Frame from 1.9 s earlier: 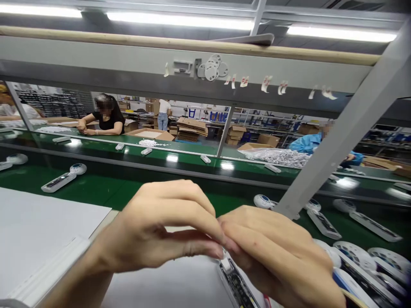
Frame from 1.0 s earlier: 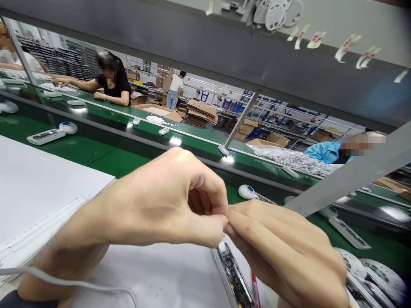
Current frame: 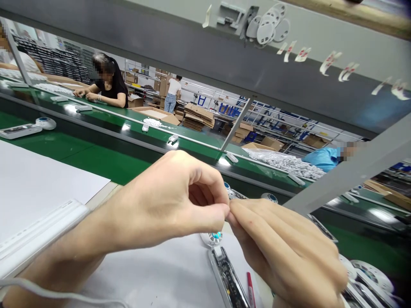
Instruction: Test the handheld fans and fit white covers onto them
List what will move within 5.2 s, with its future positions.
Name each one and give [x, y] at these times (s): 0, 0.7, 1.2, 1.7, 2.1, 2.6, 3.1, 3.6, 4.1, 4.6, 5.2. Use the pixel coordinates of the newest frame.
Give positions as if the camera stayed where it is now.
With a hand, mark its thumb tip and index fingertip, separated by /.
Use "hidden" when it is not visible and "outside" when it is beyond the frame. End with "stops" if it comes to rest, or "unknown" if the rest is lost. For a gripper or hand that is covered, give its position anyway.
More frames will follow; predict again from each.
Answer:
white handheld fan with teal hub: [233, 193] [233, 193] [233, 193] [233, 193] [233, 193] [233, 193] [233, 193] [233, 193] [233, 193] [153, 158] [184, 128]
white handheld fan with teal hub: [270, 198] [270, 198] [270, 198] [270, 198] [270, 198] [270, 198] [270, 198] [270, 198] [270, 198] [185, 179] [261, 143]
left hand: [221, 210]/[231, 225] [272, 217]/[284, 223] [265, 217]/[296, 230] [261, 214]/[277, 227] [256, 213]/[279, 236] [258, 202]/[262, 208] [274, 230]/[288, 215] [273, 234]/[274, 213] [174, 155]/[173, 147] [159, 160]/[155, 159] [181, 144]/[182, 141]
right hand: [239, 221]/[226, 219] [277, 229]/[256, 210] [266, 224]/[255, 215] [268, 213]/[253, 214] [260, 217]/[250, 205] [267, 209]/[251, 214] [265, 211]/[254, 218] [260, 210]/[249, 215] [201, 182]/[206, 189] [175, 177]/[177, 181] [217, 162]/[214, 158]

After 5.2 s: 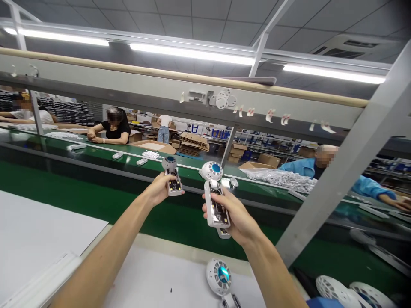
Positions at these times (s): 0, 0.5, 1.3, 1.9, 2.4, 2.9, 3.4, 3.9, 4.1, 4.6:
white handheld fan with teal hub: [172, 176] [230, 179] hidden hidden [229, 173] [216, 184] [160, 178] [181, 182] [179, 205] [125, 197]
white handheld fan with teal hub: [215, 195] [246, 191] [269, 192] [262, 181] [252, 187] [254, 188] [317, 215] [301, 210] [264, 215] [225, 225]
left hand: [176, 178]/[177, 174] [211, 201]/[208, 171] [214, 203]/[207, 182] [208, 198]/[200, 174] [212, 195]/[207, 177] [212, 194]/[211, 180] [174, 166]/[168, 169] [184, 180]/[179, 178] [182, 196]/[178, 197] [152, 188]/[146, 190]
right hand: [209, 194]/[207, 190] [233, 204]/[240, 168] [251, 196]/[256, 164] [246, 199]/[251, 170] [241, 197]/[244, 170] [244, 197]/[248, 168] [267, 199]/[267, 194] [258, 205]/[259, 197] [214, 199]/[216, 199] [209, 218]/[214, 223]

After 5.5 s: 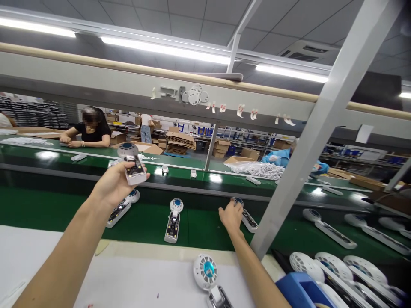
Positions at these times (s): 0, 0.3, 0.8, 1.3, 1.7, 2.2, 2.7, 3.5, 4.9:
white handheld fan with teal hub: [132, 164] [135, 164] [148, 167] [162, 168] [168, 171] [171, 174] [166, 173] [168, 174] [130, 181]
white handheld fan with teal hub: [246, 216] [246, 216] [214, 194] [212, 174] [212, 177] [207, 180] [207, 180] [211, 179] hidden
left hand: [135, 164]/[138, 161] [140, 167]/[145, 161] [155, 174]/[158, 163] [173, 182]/[166, 161] [178, 189]/[171, 161] [181, 192]/[173, 164] [179, 194]/[168, 166] [177, 187]/[174, 169] [153, 172]/[144, 176]
right hand: [222, 207]/[229, 201] [227, 213]/[237, 208] [211, 192]/[209, 197] [208, 187]/[214, 167] [209, 190]/[213, 164] [206, 192]/[211, 165] [204, 195]/[212, 163] [209, 190]/[214, 163] unknown

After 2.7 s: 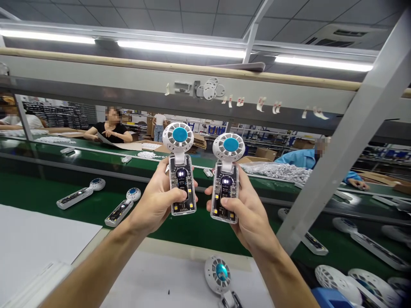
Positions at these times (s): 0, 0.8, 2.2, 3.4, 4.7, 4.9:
white handheld fan with teal hub: [180, 169] [181, 171] [144, 177] [168, 223] stops
white handheld fan with teal hub: hidden [230, 178] hidden [196, 229] stops
left hand: [193, 192]/[181, 163] [191, 185]/[187, 167] [166, 168]/[157, 173] [185, 211]/[184, 204] [190, 217]/[190, 215] [191, 218]/[191, 215]

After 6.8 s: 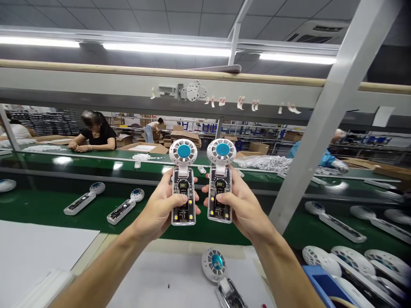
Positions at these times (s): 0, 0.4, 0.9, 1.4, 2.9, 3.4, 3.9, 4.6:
white handheld fan with teal hub: [184, 182] [188, 186] hidden [175, 184] [113, 174] [170, 203] [163, 205] [109, 205]
white handheld fan with teal hub: [220, 181] [221, 180] [219, 181] [216, 182] hidden [228, 197] [210, 215] [198, 215]
white handheld fan with teal hub: hidden hidden hidden hidden [191, 209] [191, 209] [191, 209] [176, 208]
white handheld fan with teal hub: hidden hidden hidden [255, 214] [255, 214] [255, 214] [255, 214] [233, 215]
left hand: [193, 195]/[188, 174] [197, 196]/[191, 178] [190, 194]/[185, 175] [190, 196]/[185, 174] [147, 172]/[140, 176] [173, 192]/[168, 191] [160, 200]/[156, 193] [173, 205]/[170, 202]

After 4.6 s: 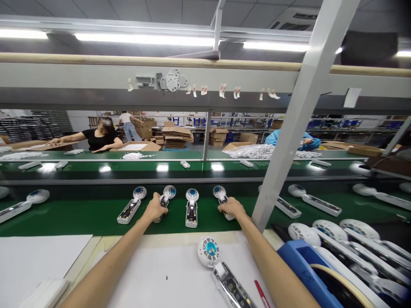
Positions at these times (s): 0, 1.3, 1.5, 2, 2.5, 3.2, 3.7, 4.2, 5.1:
white handheld fan with teal hub: [164, 202] [159, 171] [159, 170] [154, 169] [155, 170] [157, 172] [146, 178] [94, 180] hidden
white handheld fan with teal hub: [223, 203] [184, 171] [187, 169] [196, 167] [200, 167] [201, 167] [220, 194] [205, 204] [197, 210]
left hand: [167, 200]/[164, 198] [172, 188]/[164, 161] [170, 188]/[161, 158] [168, 189]/[162, 164] [168, 187]/[163, 165] [171, 187]/[167, 167] [170, 178]/[159, 167] [133, 166]/[125, 173] [160, 196]/[154, 188]
right hand: [221, 203]/[225, 203] [194, 183]/[201, 153] [197, 184]/[203, 152] [203, 184]/[208, 149] [203, 181]/[207, 151] [201, 180]/[206, 151] [198, 175]/[204, 170] unknown

